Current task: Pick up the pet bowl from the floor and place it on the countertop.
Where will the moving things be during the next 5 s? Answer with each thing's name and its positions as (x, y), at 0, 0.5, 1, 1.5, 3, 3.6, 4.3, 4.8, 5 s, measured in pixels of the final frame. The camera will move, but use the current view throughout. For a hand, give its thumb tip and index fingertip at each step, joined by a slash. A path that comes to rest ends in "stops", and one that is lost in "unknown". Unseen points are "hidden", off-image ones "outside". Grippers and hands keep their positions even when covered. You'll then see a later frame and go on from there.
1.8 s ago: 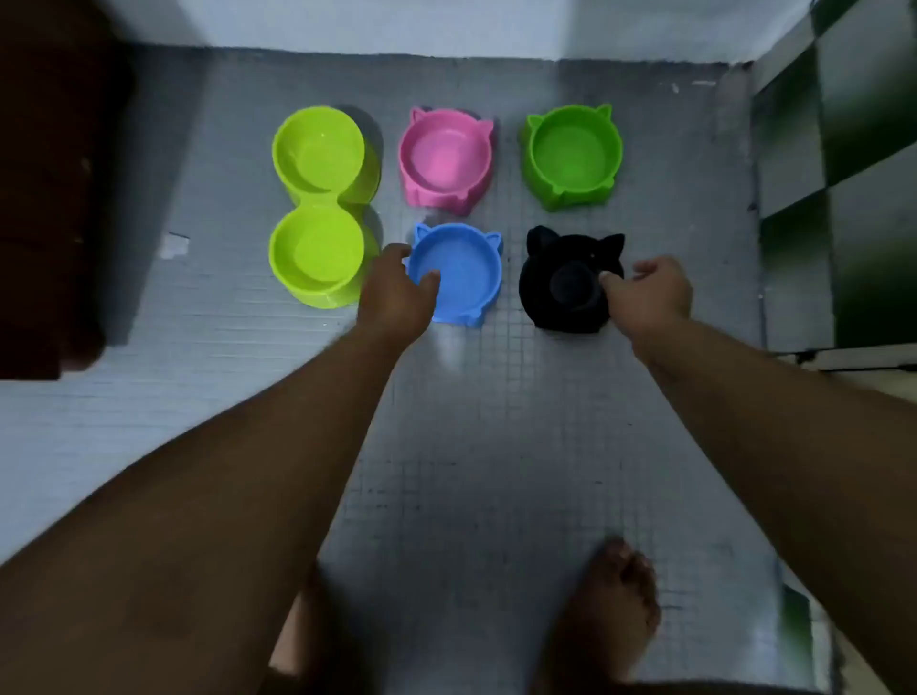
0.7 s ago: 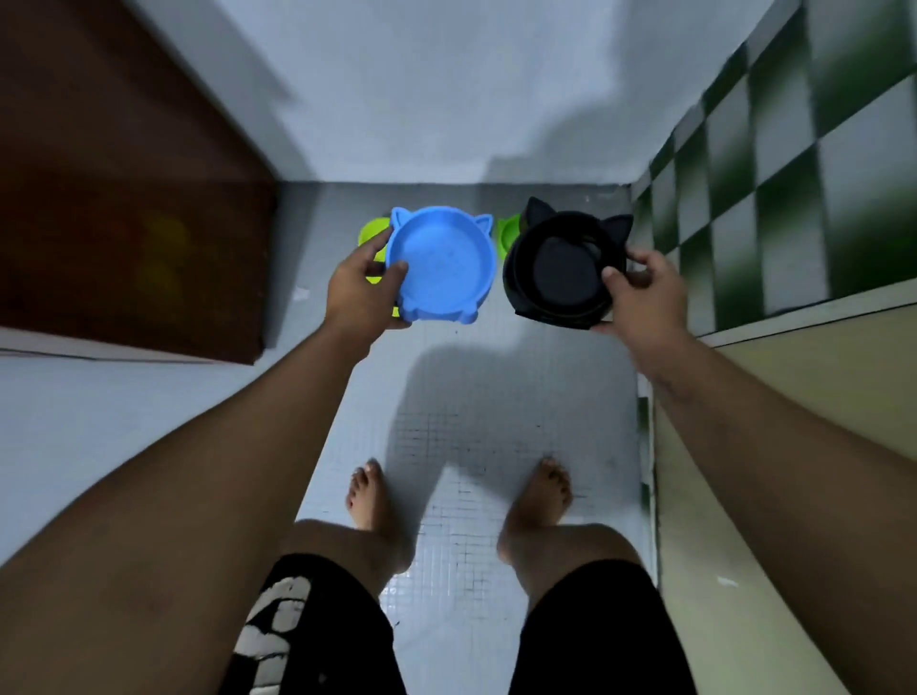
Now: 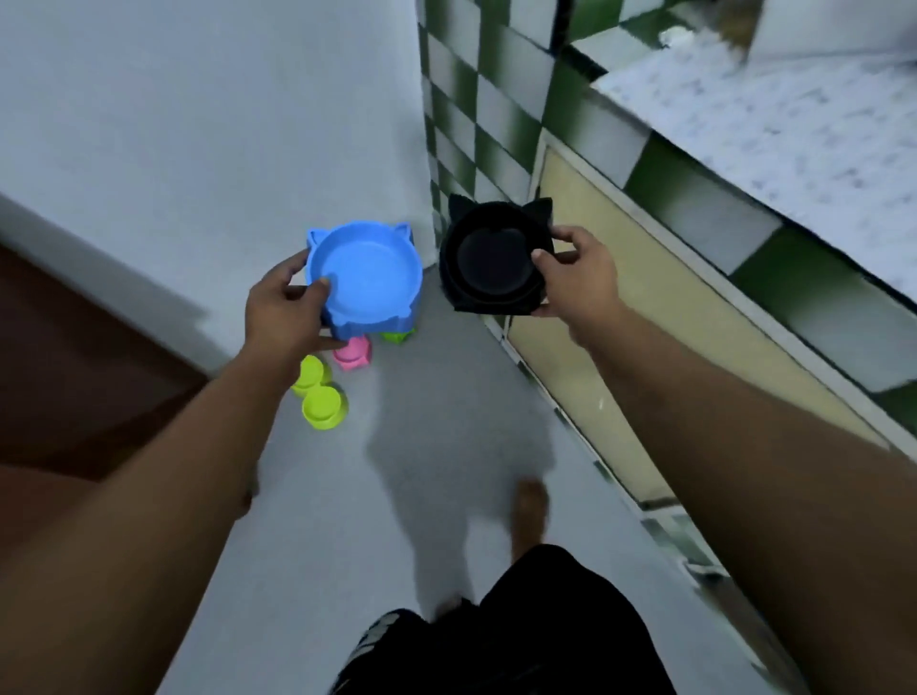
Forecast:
blue cat-ear pet bowl: (364, 275) (698, 466) outside outside outside outside outside hidden hidden
black cat-ear pet bowl: (496, 258) (859, 520) outside outside outside outside outside hidden hidden
left hand: (329, 283)/(320, 256) (648, 446)/(652, 408) outside outside outside outside outside outside/(630, 667) (566, 595)/(505, 564)
right hand: (539, 252)/(546, 236) outside outside outside outside outside outside (849, 642)/(840, 580) (677, 498)/(674, 454)

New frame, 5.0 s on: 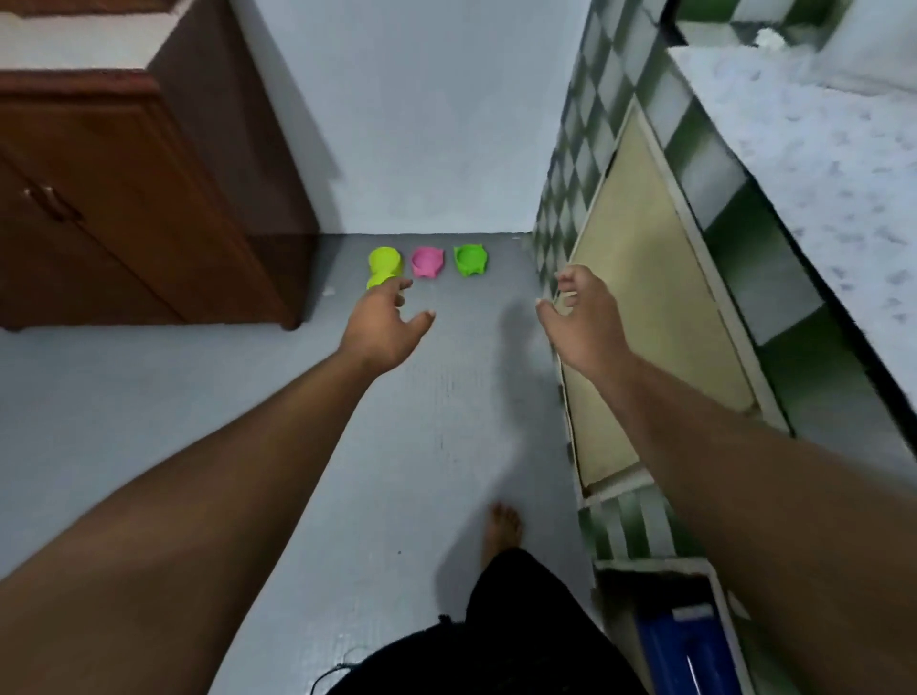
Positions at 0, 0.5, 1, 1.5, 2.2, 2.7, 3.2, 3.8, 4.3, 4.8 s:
pink cat-ear pet bowl: (427, 261) (427, 261) (427, 261) (427, 261) (433, 261) (423, 223) (419, 116) (448, 150) (486, 220) (545, 374)
green cat-ear pet bowl: (470, 259) (470, 259) (470, 259) (470, 259) (466, 261) (462, 220) (478, 116) (543, 158) (592, 253) (661, 479)
left hand: (432, 317)/(409, 291) (419, 201)/(399, 195) (421, 223)/(411, 222) (424, 262)/(406, 256) (423, 265)/(418, 258) (410, 227)/(407, 219) (396, 123)/(397, 106) (423, 152)/(418, 137) (449, 217)/(462, 192) (505, 350)/(537, 327)
right hand: (539, 303)/(557, 284) (516, 182)/(528, 177) (475, 206)/(484, 207) (473, 255)/(488, 256) (472, 264)/(478, 256) (470, 223)/(474, 212) (491, 119)/(500, 102) (561, 170)/(578, 148) (608, 276)/(638, 253) (667, 528)/(728, 518)

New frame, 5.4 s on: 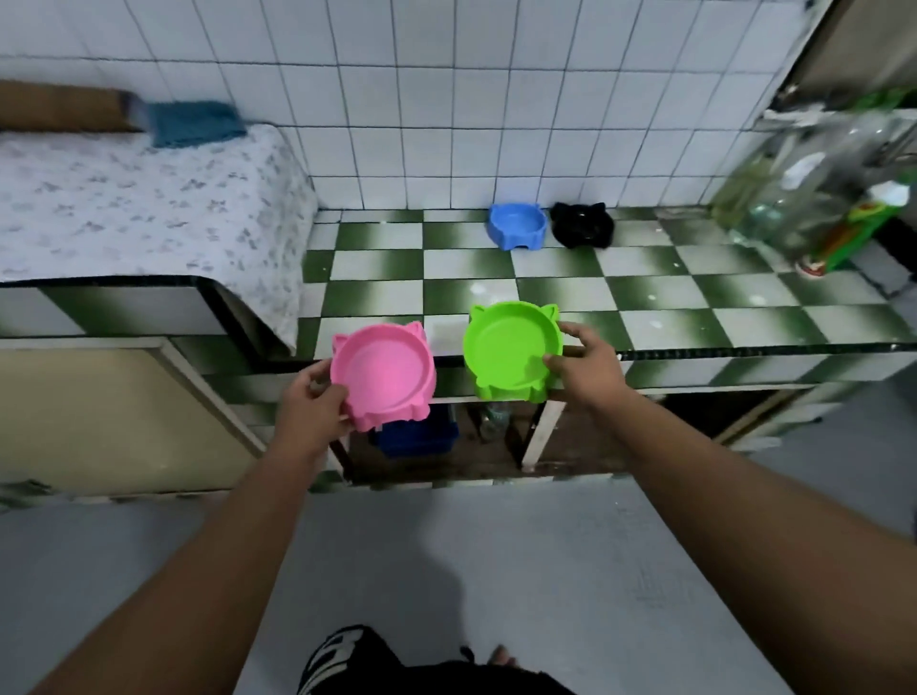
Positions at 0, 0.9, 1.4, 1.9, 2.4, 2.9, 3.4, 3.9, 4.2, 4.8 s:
pink cat-ear pet bowl: (383, 373) (519, 282) (529, 277) stops
green cat-ear pet bowl: (513, 348) (614, 277) (609, 269) stops
left hand: (344, 393)/(334, 367) (492, 278)/(490, 268) (505, 267)/(502, 273) (505, 267)/(506, 270) (523, 263)/(495, 265) (421, 315)/(385, 312) (92, 538)/(32, 563) outside outside outside
right hand: (545, 361)/(552, 329) (646, 286)/(644, 269) (636, 273)/(632, 261) (635, 275)/(635, 272) (621, 253)/(630, 244) (478, 290)/(477, 271) (176, 469)/(155, 437) outside outside outside

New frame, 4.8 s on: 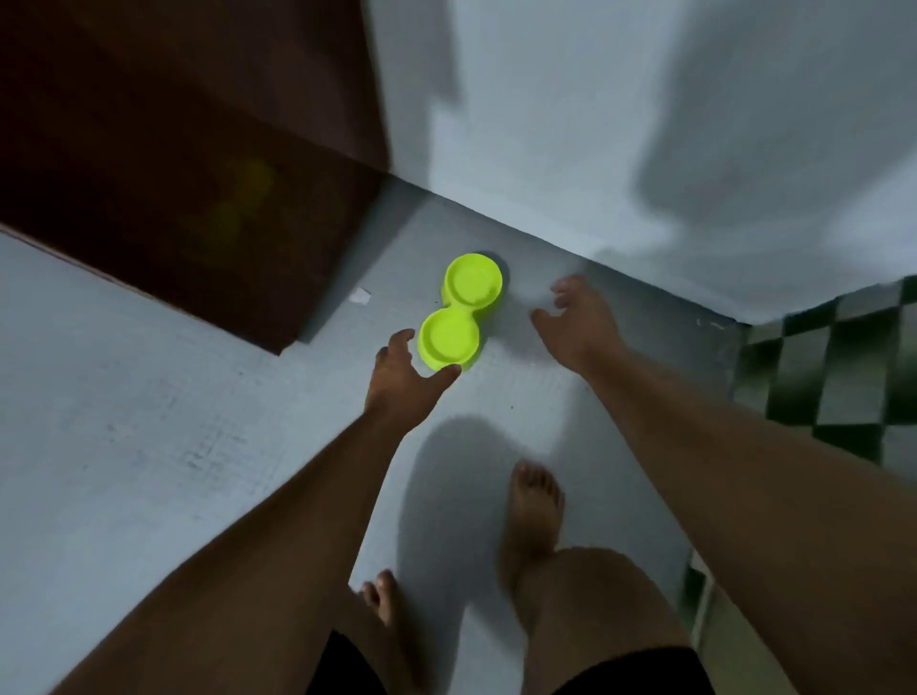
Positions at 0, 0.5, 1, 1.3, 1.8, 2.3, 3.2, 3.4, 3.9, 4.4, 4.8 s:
lime double pet bowl: (461, 311) (460, 310) (463, 289) (489, 251) (873, 286) hidden hidden hidden hidden hidden hidden
left hand: (460, 371)/(414, 339) (447, 351)/(422, 351) (428, 317)/(402, 314) (458, 271)/(381, 239) (459, 203)/(483, 68) unknown
right hand: (529, 313)/(550, 294) (473, 273)/(496, 252) (489, 252)/(511, 247) (562, 233)/(587, 242) outside unknown

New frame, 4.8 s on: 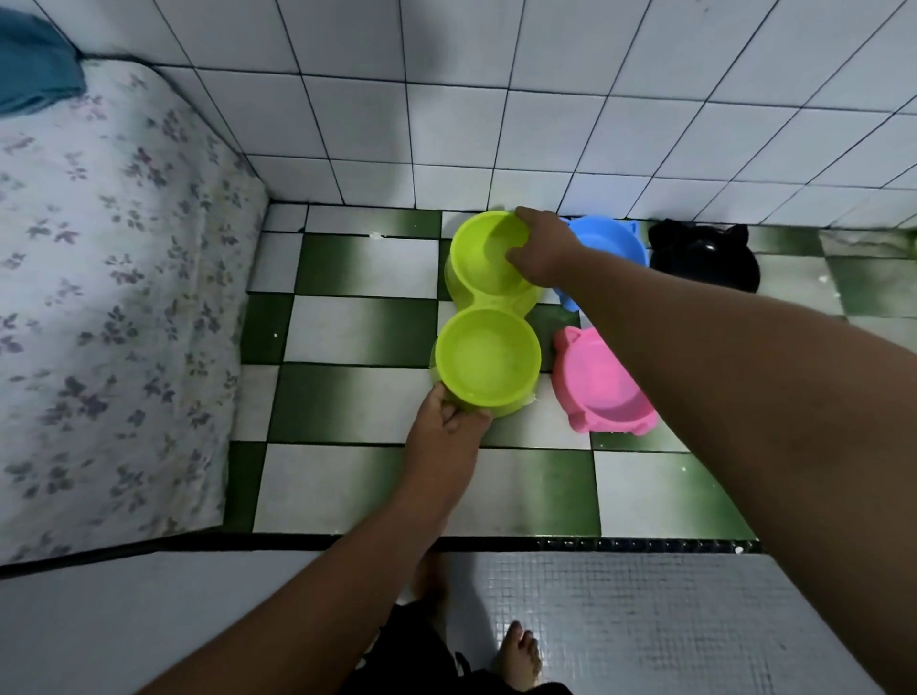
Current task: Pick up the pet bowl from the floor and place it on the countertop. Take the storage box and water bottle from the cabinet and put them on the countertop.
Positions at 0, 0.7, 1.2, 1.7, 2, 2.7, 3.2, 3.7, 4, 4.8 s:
blue storage box with handle: (415, 491) (415, 491) (415, 491) (415, 491) (415, 491) (421, 482) (425, 621) outside outside (265, 435)
left hand: (483, 415)/(466, 380) (491, 454)/(459, 417) (457, 655)/(453, 609) (401, 553)/(385, 516) (403, 482)/(378, 448) (411, 493)/(380, 452) (408, 649)/(357, 580) outside outside (264, 550)/(265, 542)
right hand: (512, 250)/(523, 208) (532, 344)/(548, 288) (537, 681)/(538, 623) (440, 543)/(461, 506) (431, 479)/(462, 438) (426, 499)/(457, 452) (436, 650)/(491, 571) outside outside/(419, 672) (273, 402)/(285, 284)

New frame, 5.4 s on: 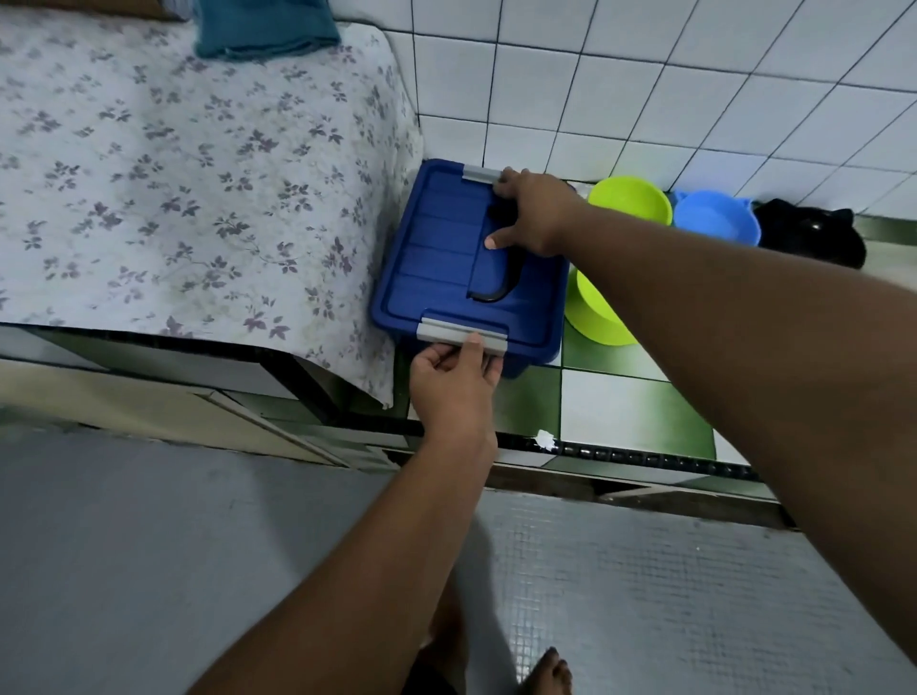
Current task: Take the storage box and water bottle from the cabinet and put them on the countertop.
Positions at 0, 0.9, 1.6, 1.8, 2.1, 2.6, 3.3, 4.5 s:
blue storage box with handle: (476, 264) (484, 338) (484, 338) (484, 338) (484, 338) (484, 338) (484, 338) hidden
clear water bottle with green label: (589, 450) (589, 450) (595, 445) (590, 435) (586, 446) (613, 524) outside outside
left hand: (477, 339)/(463, 342) (615, 610)/(611, 592) (575, 467)/(552, 428) (592, 464)/(568, 421) (578, 467)/(572, 437) (608, 564)/(599, 517) outside/(914, 606) outside
right hand: (485, 246)/(503, 192) (630, 603)/(635, 563) (597, 436)/(603, 429) (597, 432)/(601, 424) (591, 442)/(597, 433) (631, 522)/(646, 506) outside outside

